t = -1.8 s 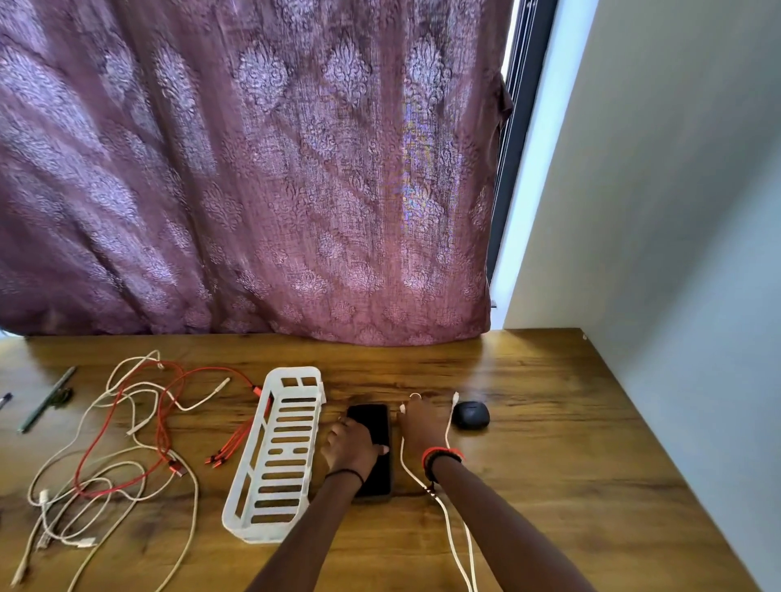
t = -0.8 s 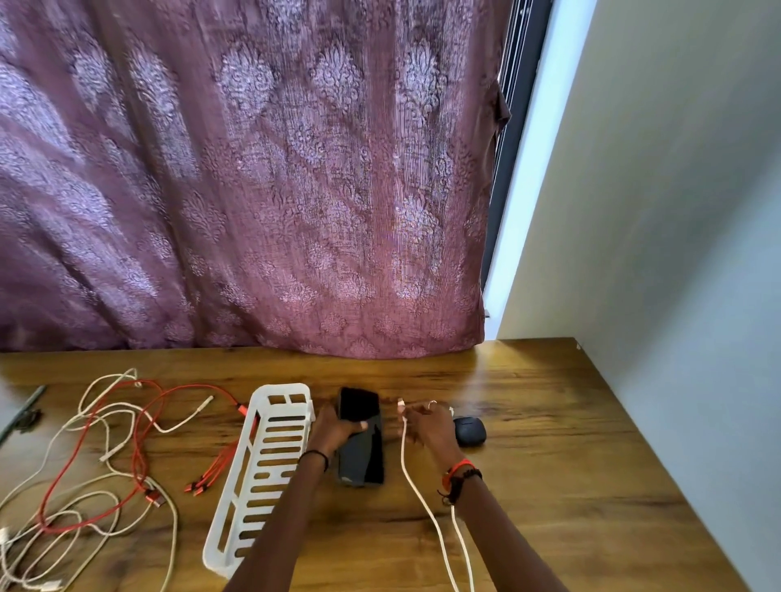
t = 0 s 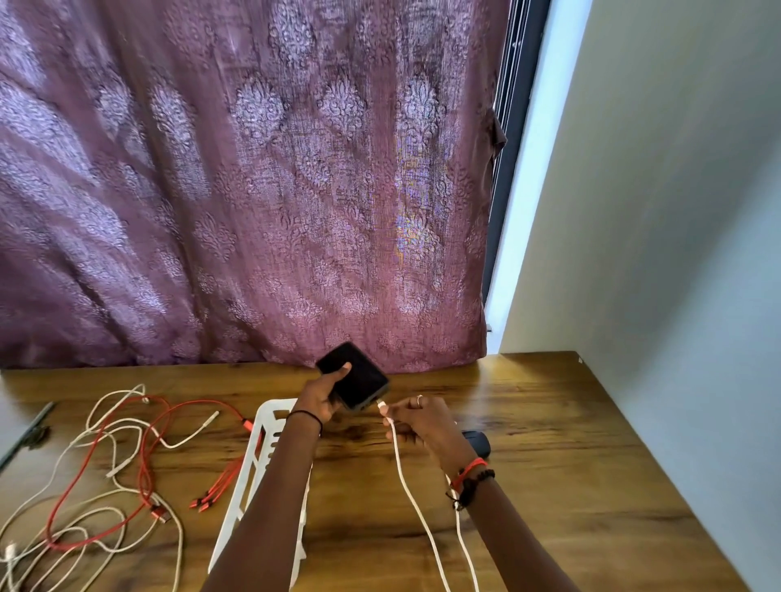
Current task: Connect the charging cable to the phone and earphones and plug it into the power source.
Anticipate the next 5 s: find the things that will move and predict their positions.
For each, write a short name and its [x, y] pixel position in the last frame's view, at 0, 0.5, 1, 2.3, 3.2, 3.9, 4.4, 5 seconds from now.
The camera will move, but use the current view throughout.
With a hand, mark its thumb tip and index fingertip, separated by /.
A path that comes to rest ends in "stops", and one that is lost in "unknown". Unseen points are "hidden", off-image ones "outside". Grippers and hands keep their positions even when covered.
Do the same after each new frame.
black smartphone: [353, 376] [356, 378] [360, 379] [374, 437] [387, 481] [393, 475] stops
black earbuds case: [476, 444] [476, 444] [476, 444] [476, 444] [476, 444] [476, 444] [476, 446] [487, 429]
white charging cable: [412, 500] [414, 503] [417, 507] [397, 548] [389, 573] outside stops
white charging cable: [460, 535] [460, 535] [460, 535] [466, 551] [500, 528] [536, 535] [556, 529] [586, 534]
left hand: [353, 370]/[348, 374] [357, 372]/[351, 375] [360, 370]/[352, 369] [378, 424]/[366, 420] [395, 464]/[371, 449] [449, 417]/[439, 427] [482, 448]/[462, 436] [495, 427]/[475, 421]
right hand: [381, 411]/[385, 414] [380, 414]/[386, 418] [381, 421]/[387, 423] [456, 462]/[446, 454] [461, 446]/[468, 445] [497, 447]/[490, 445] [506, 441]/[496, 450] [522, 419]/[509, 423]

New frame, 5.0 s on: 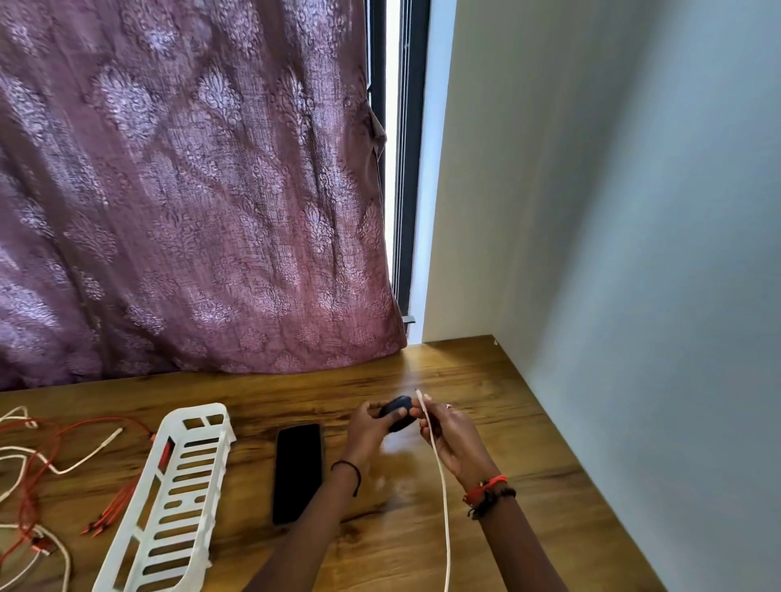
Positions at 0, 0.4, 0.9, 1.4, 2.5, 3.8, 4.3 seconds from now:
black earbuds case: [395, 413] [384, 379] [372, 376] [372, 378] [377, 375] stops
white charging cable: [444, 491] [441, 503] [429, 513] [429, 521] [438, 543] [447, 547] [449, 553]
left hand: [405, 411]/[389, 407] [377, 373]/[385, 378] [365, 369]/[375, 375] [366, 369]/[374, 370] [377, 369]/[370, 368] [376, 372]/[381, 376] [383, 375]/[380, 371]
right hand: [424, 399]/[413, 404] [405, 387]/[405, 392] [385, 390]/[384, 395] [381, 394]/[380, 401] [391, 395]/[390, 406] [394, 395]/[392, 398] [398, 396]/[397, 405]

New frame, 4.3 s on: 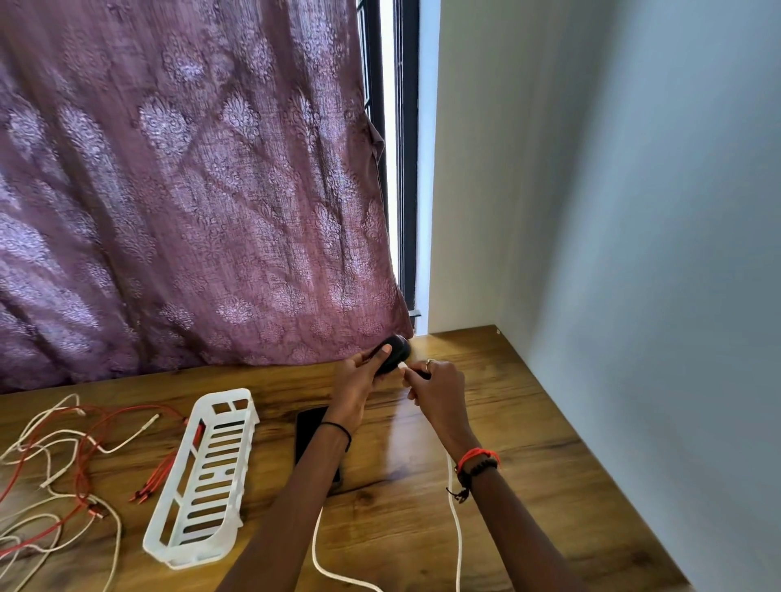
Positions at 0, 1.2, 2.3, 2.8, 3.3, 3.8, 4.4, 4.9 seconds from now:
black earbuds case: [389, 354] [387, 416] [387, 429] stops
white charging cable: [450, 498] [408, 514] outside stops
left hand: [389, 350]/[386, 349] [389, 436]/[382, 408] [428, 424]/[425, 411] [548, 522]/[548, 501] [588, 534]/[583, 514] [590, 535]/[584, 513] [590, 534]/[585, 515] [586, 526]/[583, 507]
right hand: [402, 367]/[402, 376] [397, 427]/[398, 415] [485, 459]/[484, 455] outside outside outside outside outside

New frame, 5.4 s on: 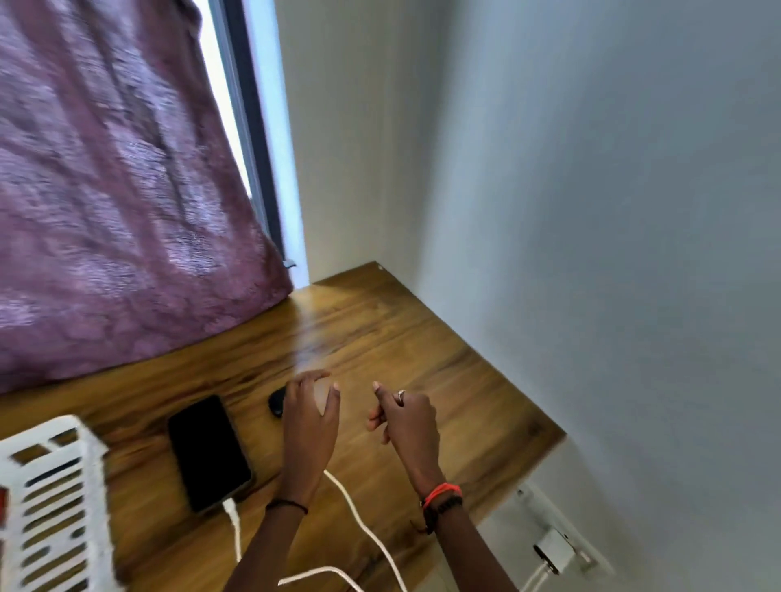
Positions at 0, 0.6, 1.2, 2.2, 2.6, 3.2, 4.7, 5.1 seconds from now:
black smartphone: [210, 453] [210, 453] [202, 453] [202, 395] [189, 366] [179, 365] [159, 371] [165, 385]
white charging cable: [305, 574] [305, 574] [305, 574] [232, 525] [217, 524] [210, 533] [205, 528] [212, 533]
left hand: [334, 386]/[330, 374] [190, 453]/[166, 426] [164, 490]/[161, 456] [166, 418]/[159, 395] [147, 390]/[138, 362] [139, 390]/[129, 359] [138, 394]/[130, 370] [146, 405]/[140, 381]
right hand: [376, 380]/[369, 419] [227, 410]/[236, 430] [218, 428]/[220, 441] [234, 379]/[229, 368] [233, 354]/[228, 337] [235, 349]/[229, 332] [237, 356]/[224, 337] [238, 370]/[230, 353]

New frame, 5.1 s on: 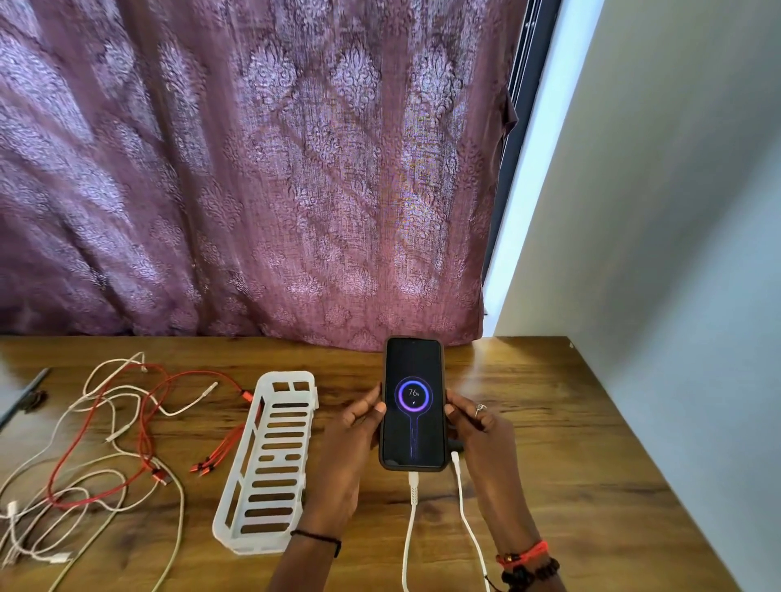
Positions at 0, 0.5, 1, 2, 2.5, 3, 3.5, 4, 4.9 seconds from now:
black smartphone: [414, 404] [403, 438] [395, 469] [396, 475] [421, 480] stops
black earbuds case: [454, 439] [454, 439] [454, 439] [454, 439] [454, 439] [457, 438] [459, 437] [481, 410] [583, 314]
white charging cable: [408, 537] [402, 554] [398, 569] [403, 560] stops
white charging cable: [465, 522] [465, 522] [465, 522] [465, 522] [476, 523] [476, 521] [482, 520] [514, 510] [718, 495]
left hand: [383, 404]/[382, 384] [377, 441]/[374, 424] [370, 477]/[365, 461] [368, 480]/[363, 463] [395, 444]/[397, 425] [449, 437]/[442, 405] [446, 450]/[442, 427] [471, 432]/[467, 390] [558, 350]/[549, 281]
right hand: [448, 408]/[445, 390] [432, 441]/[428, 426] [426, 475]/[425, 463] [420, 482]/[416, 476] [456, 455]/[449, 452] [474, 454]/[461, 423] [474, 458]/[457, 427] [487, 436]/[486, 393] [575, 345]/[601, 277]

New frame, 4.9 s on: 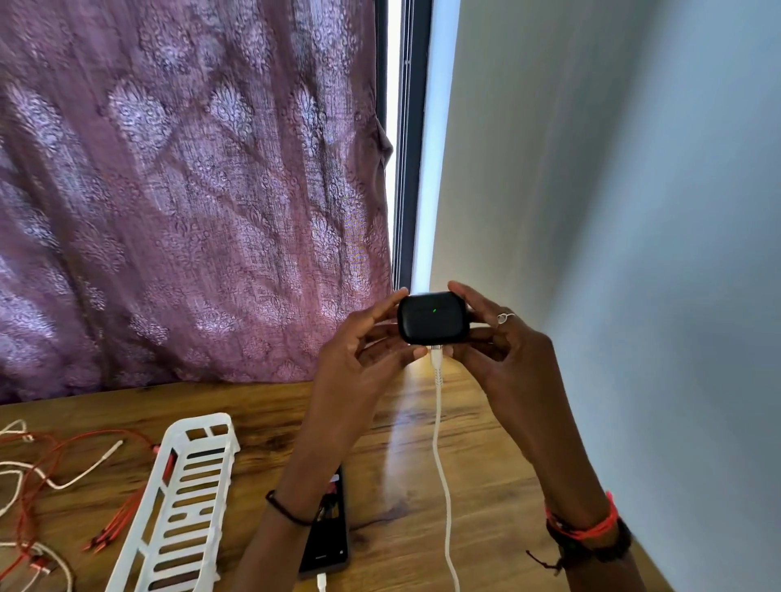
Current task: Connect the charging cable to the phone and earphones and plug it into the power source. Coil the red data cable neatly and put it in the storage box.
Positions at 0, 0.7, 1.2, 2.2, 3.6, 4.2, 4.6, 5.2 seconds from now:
black earbuds case: [433, 317] [445, 279] [444, 275] [434, 312] [399, 437] [392, 463] stops
white charging cable: [441, 470] [441, 449] [441, 446] [437, 463] [408, 528] [401, 543] [401, 543] [404, 552]
left hand: [424, 355]/[406, 290] [431, 323]/[410, 243] [430, 318]/[408, 236] [422, 347]/[403, 283] [398, 460]/[386, 426] [387, 473]/[375, 448] [388, 473]/[375, 448] [364, 462]/[353, 427]
right hand: [443, 347]/[455, 281] [453, 315]/[480, 243] [450, 310]/[482, 237] [441, 340]/[457, 274] [416, 459]/[407, 420] [415, 474]/[396, 449] [417, 478]/[397, 450] [433, 459]/[416, 434]

